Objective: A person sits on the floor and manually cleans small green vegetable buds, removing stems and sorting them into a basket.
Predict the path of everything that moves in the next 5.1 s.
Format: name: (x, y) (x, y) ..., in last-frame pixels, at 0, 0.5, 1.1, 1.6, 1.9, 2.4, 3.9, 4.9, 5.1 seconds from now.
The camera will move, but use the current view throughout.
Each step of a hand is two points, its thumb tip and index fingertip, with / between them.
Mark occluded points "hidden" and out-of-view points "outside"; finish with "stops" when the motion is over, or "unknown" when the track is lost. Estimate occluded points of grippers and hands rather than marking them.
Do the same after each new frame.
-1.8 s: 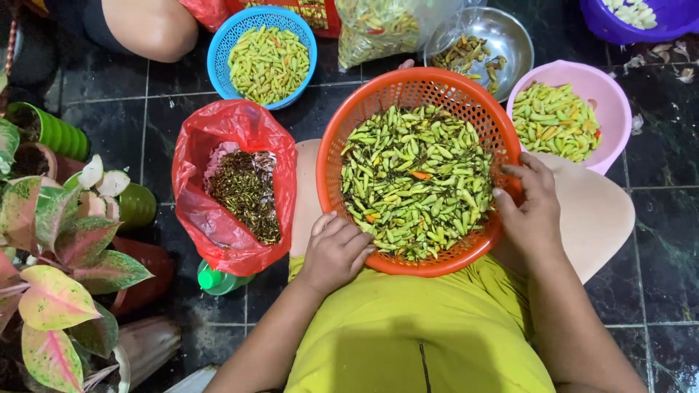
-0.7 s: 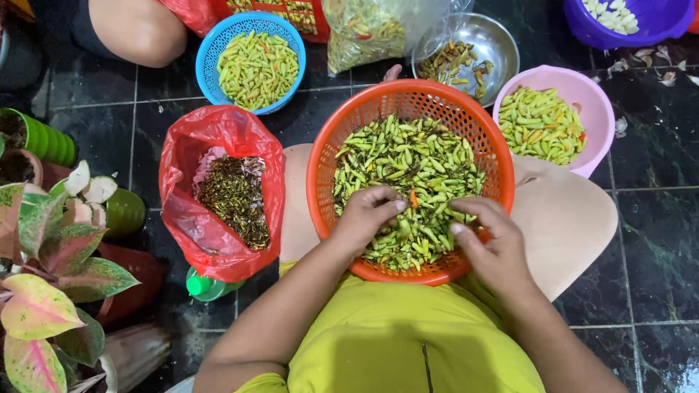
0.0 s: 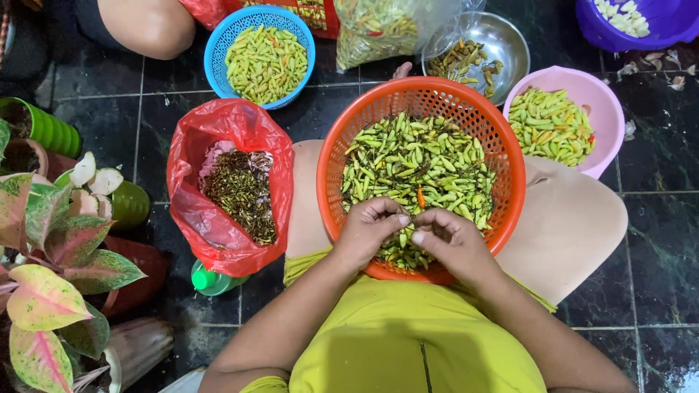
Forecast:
few small green chilies: (413, 223) (412, 226) (427, 228) (416, 223) (415, 225) (413, 227) (595, 110) hidden hidden
left hand: (409, 218)/(404, 215) (410, 221)/(402, 223) (395, 206)/(390, 209) (407, 223)/(402, 218) (410, 232)/(406, 227) (402, 212)/(398, 209) (229, 192)/(220, 182) (424, 229)/(406, 214) (407, 216)/(404, 214)
right hand: (417, 238)/(415, 229) (416, 230)/(419, 238) (433, 228)/(421, 223) (425, 224)/(421, 232) (427, 225)/(430, 230) (416, 233)/(407, 236) (600, 111)/(593, 97) (605, 147)/(604, 142) (542, 181)/(541, 172)

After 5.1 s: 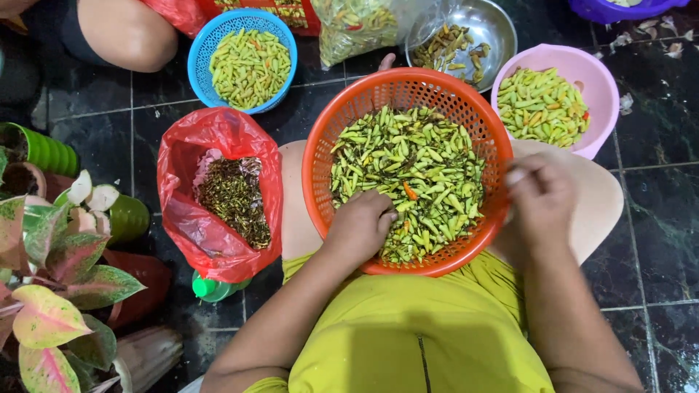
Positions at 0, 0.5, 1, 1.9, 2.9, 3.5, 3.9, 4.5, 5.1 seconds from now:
small orange chili: (410, 191) (410, 191) (410, 191) (399, 194) (388, 244) (582, 120) (557, 125) stops
small green chili: hidden (406, 237) (415, 225) hidden hidden hidden hidden hidden hidden
handful of green chilies: hidden hidden hidden hidden hidden hidden hidden (411, 197) (384, 212)
left hand: (389, 217)/(386, 215) (397, 238)/(396, 244) (374, 231)/(378, 227) (285, 206)/(274, 185) (382, 266)/(374, 259) (244, 215)/(233, 190) (286, 203)/(280, 179) (372, 225)/(377, 209) (380, 216)/(385, 210)
right hand: (521, 174)/(519, 165) (413, 229)/(414, 234) (422, 225)/(420, 228) (405, 202)/(410, 195) (390, 229)/(392, 233) (604, 107)/(591, 98) (443, 168)/(439, 151) (412, 205)/(406, 198) (391, 219)/(395, 183)

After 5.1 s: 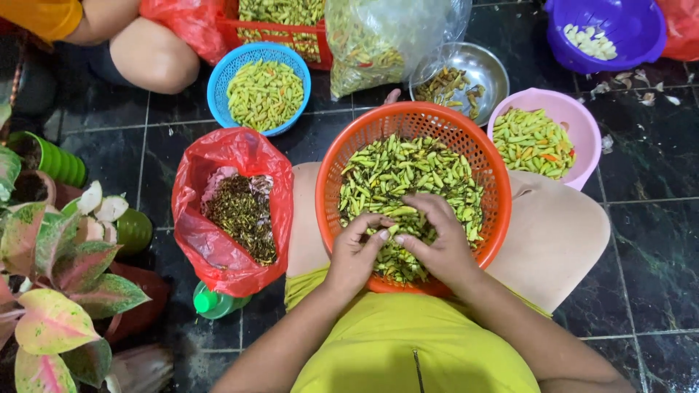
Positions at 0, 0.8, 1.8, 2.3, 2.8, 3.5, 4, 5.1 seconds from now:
handful of green chilies: (392, 230) (413, 252) (423, 230) (428, 219) (416, 228) (404, 232) (418, 235) (393, 243)
left hand: (388, 234)/(394, 228) (405, 264)/(405, 261) (370, 229)/(379, 230) (395, 237)/(396, 227) (376, 221)/(375, 217) (398, 242)/(397, 243) (399, 239)/(396, 233) (380, 228)/(375, 237)
right hand: (398, 237)/(402, 204) (416, 244)/(423, 242) (441, 226)/(439, 210) (418, 231)/(417, 223) (403, 234)/(397, 224) (404, 229)/(403, 228) (425, 209)/(421, 215) (397, 239)/(406, 242)

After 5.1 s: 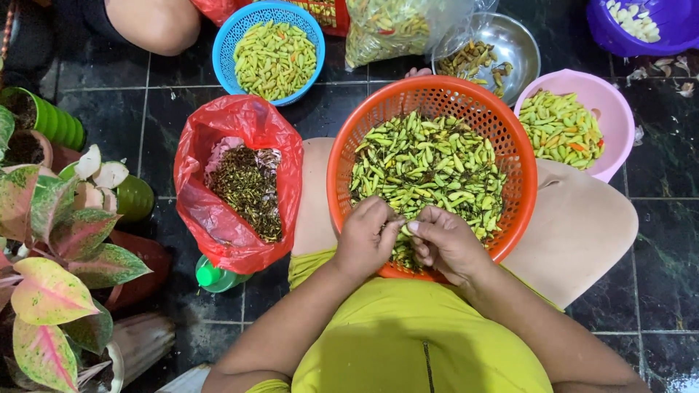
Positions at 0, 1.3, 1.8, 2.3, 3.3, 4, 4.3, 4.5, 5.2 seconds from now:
handful of green chilies: (408, 228) (419, 238) (423, 244) (474, 236) (455, 175) (430, 221) (427, 219) (424, 218) (416, 213)
left hand: (396, 211)/(390, 221) (406, 235)/(394, 225) (419, 237)/(412, 238) (389, 208)/(390, 217) (382, 206)/(386, 206) (419, 238)/(416, 237) (400, 221)/(411, 218) (397, 224)/(410, 217) (414, 232)/(407, 236)
right hand: (412, 224)/(421, 228) (419, 245)/(423, 233) (421, 250)/(431, 248) (470, 243)/(459, 239) (432, 183)/(440, 179) (432, 207)/(436, 216) (475, 175)/(471, 170) (453, 169)/(459, 162) (416, 214)/(416, 209)

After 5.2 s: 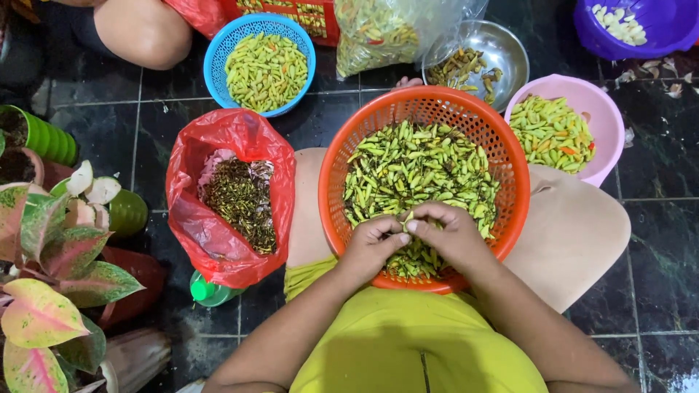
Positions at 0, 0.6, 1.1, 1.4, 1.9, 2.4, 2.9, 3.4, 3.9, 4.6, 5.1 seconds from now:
handful of green chilies: (411, 219) (410, 227) (409, 234) (404, 236) (411, 229) (416, 224) (456, 223) (431, 221) (410, 220) (529, 183) hidden
left hand: (409, 238)/(403, 242) (370, 214)/(366, 229) (393, 222)/(379, 226) (398, 223)/(396, 235) (402, 225)/(402, 232) (403, 231)/(403, 228) (401, 232)/(399, 234) (383, 226)/(373, 223) (411, 232)/(408, 222) (394, 225)/(397, 225) (376, 210)/(382, 218)
right hand: (410, 221)/(411, 215) (439, 212)/(428, 213) (407, 240)/(409, 240) (406, 238)/(409, 244) (411, 233)/(408, 232) (412, 224)/(408, 216) (451, 198)/(443, 203) (439, 179)/(435, 169) (411, 222)/(406, 213) (535, 160)/(533, 150) (539, 132)/(540, 117)

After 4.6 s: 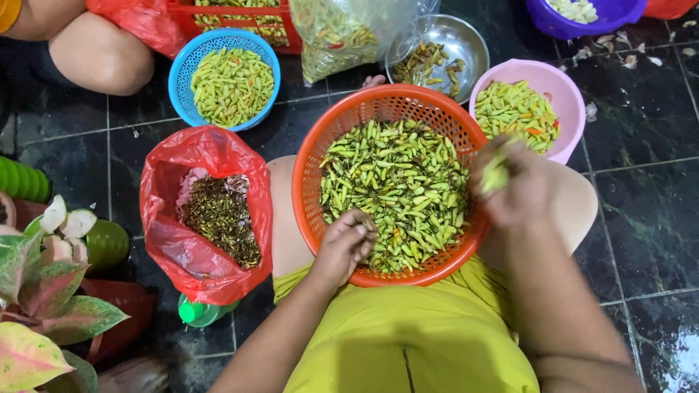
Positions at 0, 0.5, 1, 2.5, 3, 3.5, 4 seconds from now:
small green chili: hidden hidden hidden (378, 232) (443, 208) hidden hidden
bunch of dark chili stems: (359, 242) (352, 234) (349, 236) hidden hidden (344, 227) (343, 230)
left hand: (371, 229)/(374, 228) (351, 216)/(357, 223) (350, 216)/(357, 224) (367, 224)/(368, 219) (364, 221)/(360, 227) (341, 214)/(347, 216) (337, 211)/(341, 220)
right hand: (498, 153)/(495, 142) (499, 124)/(498, 110) (389, 168)/(396, 152) (380, 235)/(381, 223) (438, 212)/(443, 204) (480, 164)/(480, 146) (389, 207)/(392, 199)

